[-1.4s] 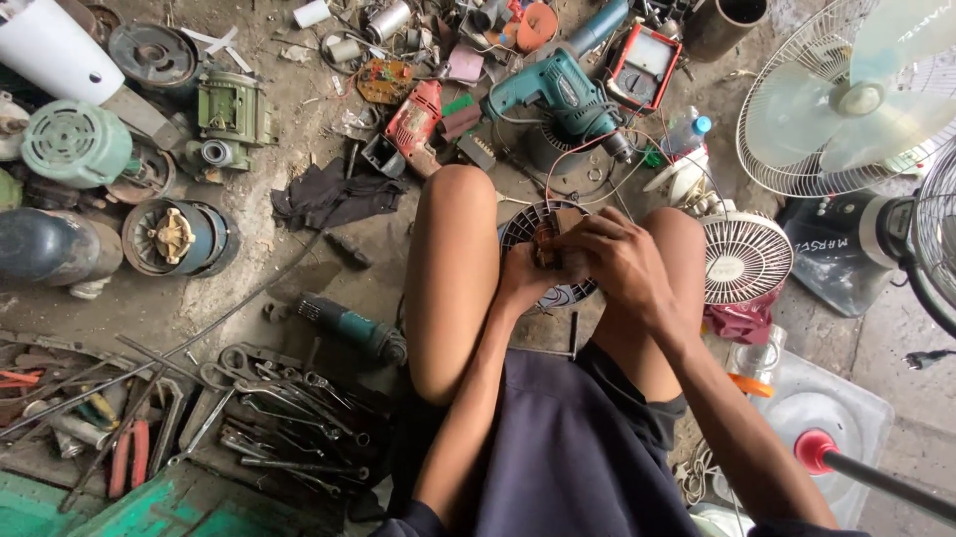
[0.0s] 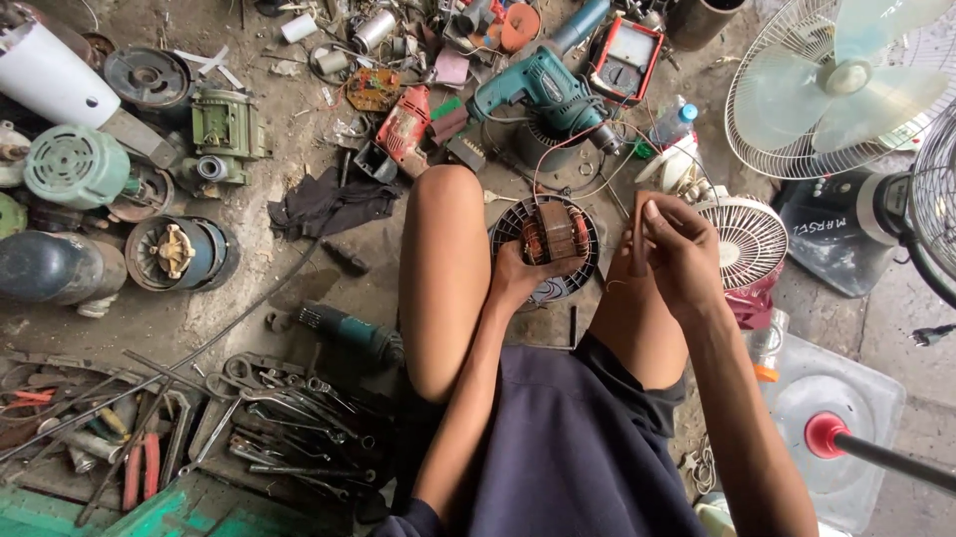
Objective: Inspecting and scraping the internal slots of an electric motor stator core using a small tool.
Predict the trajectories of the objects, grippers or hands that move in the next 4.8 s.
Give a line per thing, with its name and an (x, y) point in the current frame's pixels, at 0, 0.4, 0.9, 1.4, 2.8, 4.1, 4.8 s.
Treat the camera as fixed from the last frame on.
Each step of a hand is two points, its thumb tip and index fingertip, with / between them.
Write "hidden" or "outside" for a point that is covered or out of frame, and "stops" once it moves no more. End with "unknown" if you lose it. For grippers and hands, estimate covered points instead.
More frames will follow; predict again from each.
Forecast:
small brown sandpaper piece: (642, 227) (625, 216) hidden hidden hidden hidden hidden
left hand: (590, 257)/(554, 266) (594, 245)/(557, 256) (580, 261)/(564, 254) (578, 270)/(572, 253) (577, 269)/(568, 256) (573, 233)/(574, 246) (567, 228)/(568, 249)
right hand: (649, 206)/(641, 200) (615, 226)/(617, 203) (591, 247)/(573, 240) (589, 264)/(563, 243) (592, 258)/(582, 245) (588, 256)/(602, 252) (589, 243)/(583, 226)

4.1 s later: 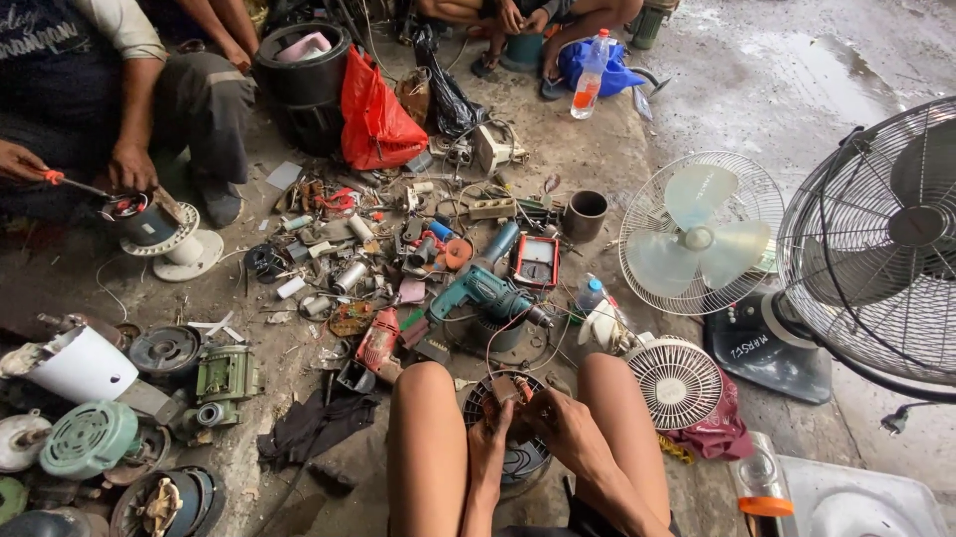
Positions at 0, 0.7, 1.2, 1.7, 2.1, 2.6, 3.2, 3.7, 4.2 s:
left hand: (511, 406)/(521, 417) (506, 403)/(520, 421) (504, 403)/(520, 429) (503, 402)/(523, 419) (509, 406)/(521, 427) (536, 437)/(521, 414) (539, 441)/(522, 412) (541, 440)/(530, 418) (548, 436)/(529, 425)
right hand: (526, 422)/(536, 415) (526, 411)/(519, 398) (525, 414)/(525, 396) (528, 410)/(519, 395) (532, 413)/(515, 396) (532, 410)/(506, 384) (542, 421)/(508, 380) (526, 401)/(513, 377) (537, 369)/(525, 344)

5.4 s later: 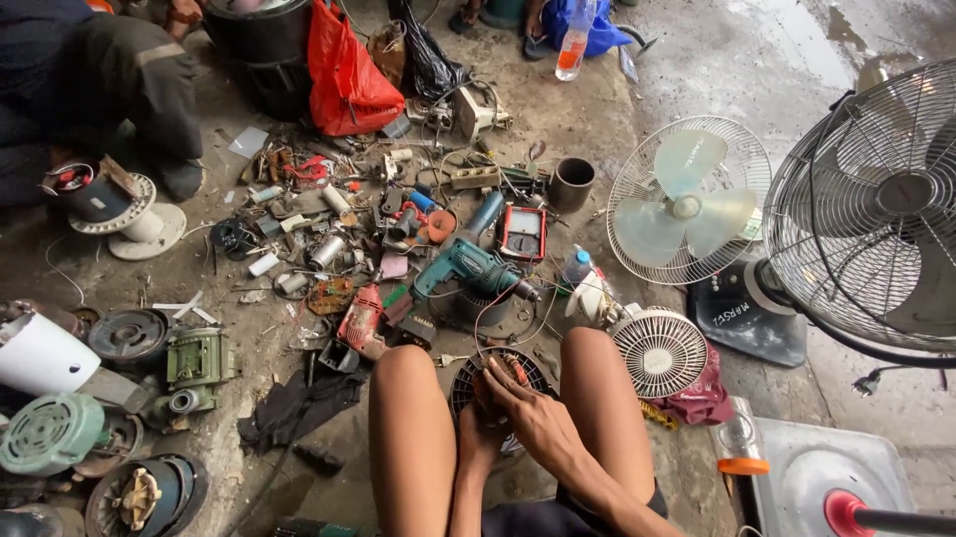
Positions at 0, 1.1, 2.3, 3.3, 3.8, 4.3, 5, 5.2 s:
left hand: (510, 418)/(503, 400) (502, 421)/(501, 400) (496, 409)/(497, 409) (503, 405)/(499, 408) stops
right hand: (521, 411)/(488, 373) (514, 410)/(487, 374) (518, 412)/(487, 384) (512, 391)/(498, 375) (512, 397)/(494, 388) (507, 390)/(489, 384) (511, 389)/(492, 376) (515, 399)/(498, 386)

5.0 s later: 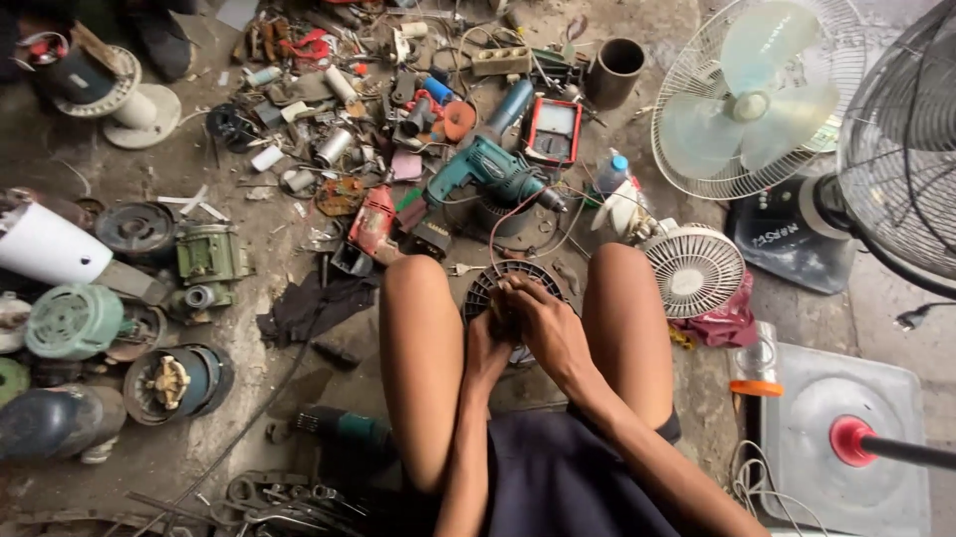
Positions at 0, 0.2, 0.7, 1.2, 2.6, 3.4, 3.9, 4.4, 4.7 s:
copper-wound motor stator: (509, 300) (513, 304) (513, 310) (495, 304) (496, 329) (479, 317) (480, 326) (480, 317) (486, 314)
left hand: (518, 323)/(515, 331) (520, 328)/(518, 335) (513, 330)/(512, 335) (508, 316)/(504, 330) (494, 346)/(490, 346) (504, 336)/(484, 319) (488, 332)/(481, 320) (490, 337)/(484, 335) (493, 343)/(489, 343)
right hand: (530, 317)/(510, 304) (534, 328)/(516, 314) (532, 332)/(513, 322) (530, 352)/(507, 344) (507, 325)/(492, 319) (491, 298)/(477, 291) (490, 309)/(482, 305) (500, 316)/(481, 307) (512, 333)/(490, 316)

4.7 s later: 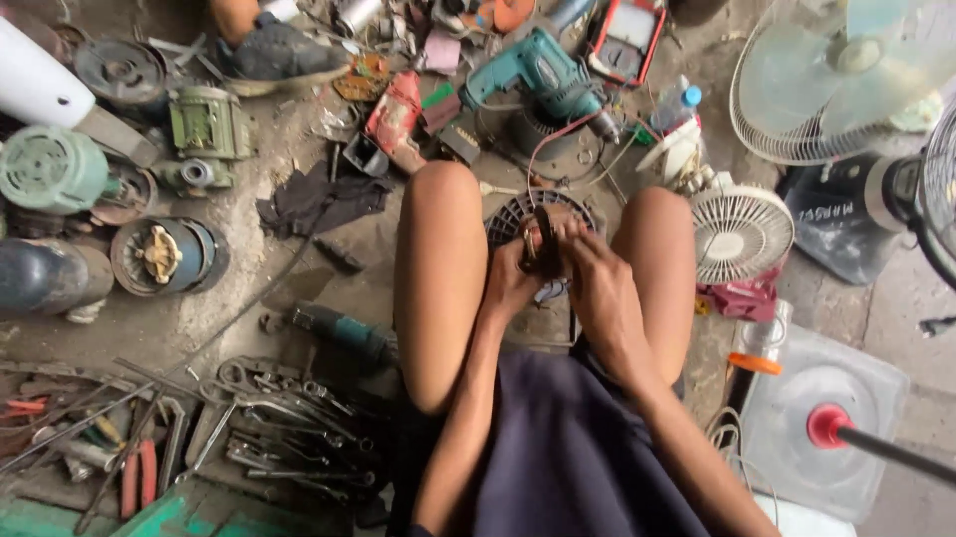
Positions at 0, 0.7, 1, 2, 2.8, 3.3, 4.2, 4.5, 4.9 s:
copper-wound motor stator: (547, 240) (556, 246) (557, 251) (564, 242) (564, 252) (562, 244) (575, 243) (574, 239) (585, 239)
small brown sandpaper piece: hidden hidden hidden hidden hidden hidden (674, 183) (699, 194) (666, 218)
left hand: (546, 274)/(542, 272) (550, 269)/(543, 276) (551, 276)/(546, 274) (566, 276)/(559, 279) (560, 277)/(554, 278) (565, 275)/(558, 275) (610, 255)/(564, 271) (601, 262)/(566, 265) (613, 260)/(583, 263)
right hand: (575, 270)/(555, 245) (578, 279)/(555, 264) (579, 268)/(561, 257) (589, 247)/(570, 225) (587, 264)/(569, 254) (590, 251)/(566, 229) (708, 175)/(681, 183) (745, 200)/(700, 202) (661, 240)/(675, 203)

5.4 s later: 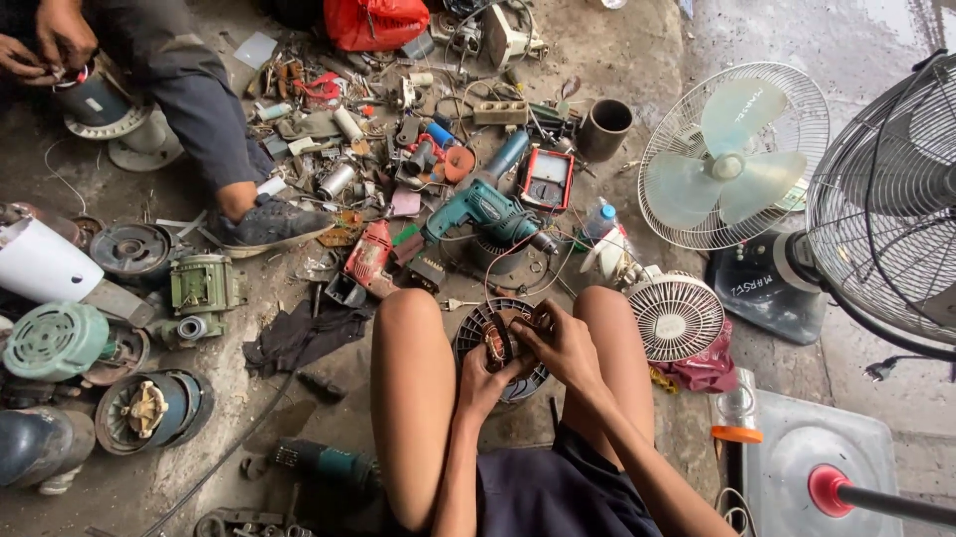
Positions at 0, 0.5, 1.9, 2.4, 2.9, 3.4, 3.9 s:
copper-wound motor stator: (506, 337) (505, 340) (506, 344) (502, 346) (492, 337) stops
left hand: (527, 358)/(514, 360) (525, 359)/(511, 364) (514, 364)/(508, 369) (513, 365)/(504, 368) (507, 363)/(500, 362) (506, 362)/(496, 365) (503, 357)/(489, 362)
right hand: (514, 330)/(534, 325) (515, 331)/(535, 329) (506, 325)/(528, 322) (513, 337)/(532, 335) (504, 317)/(528, 321) (500, 337)/(523, 340) (498, 315)/(520, 316)

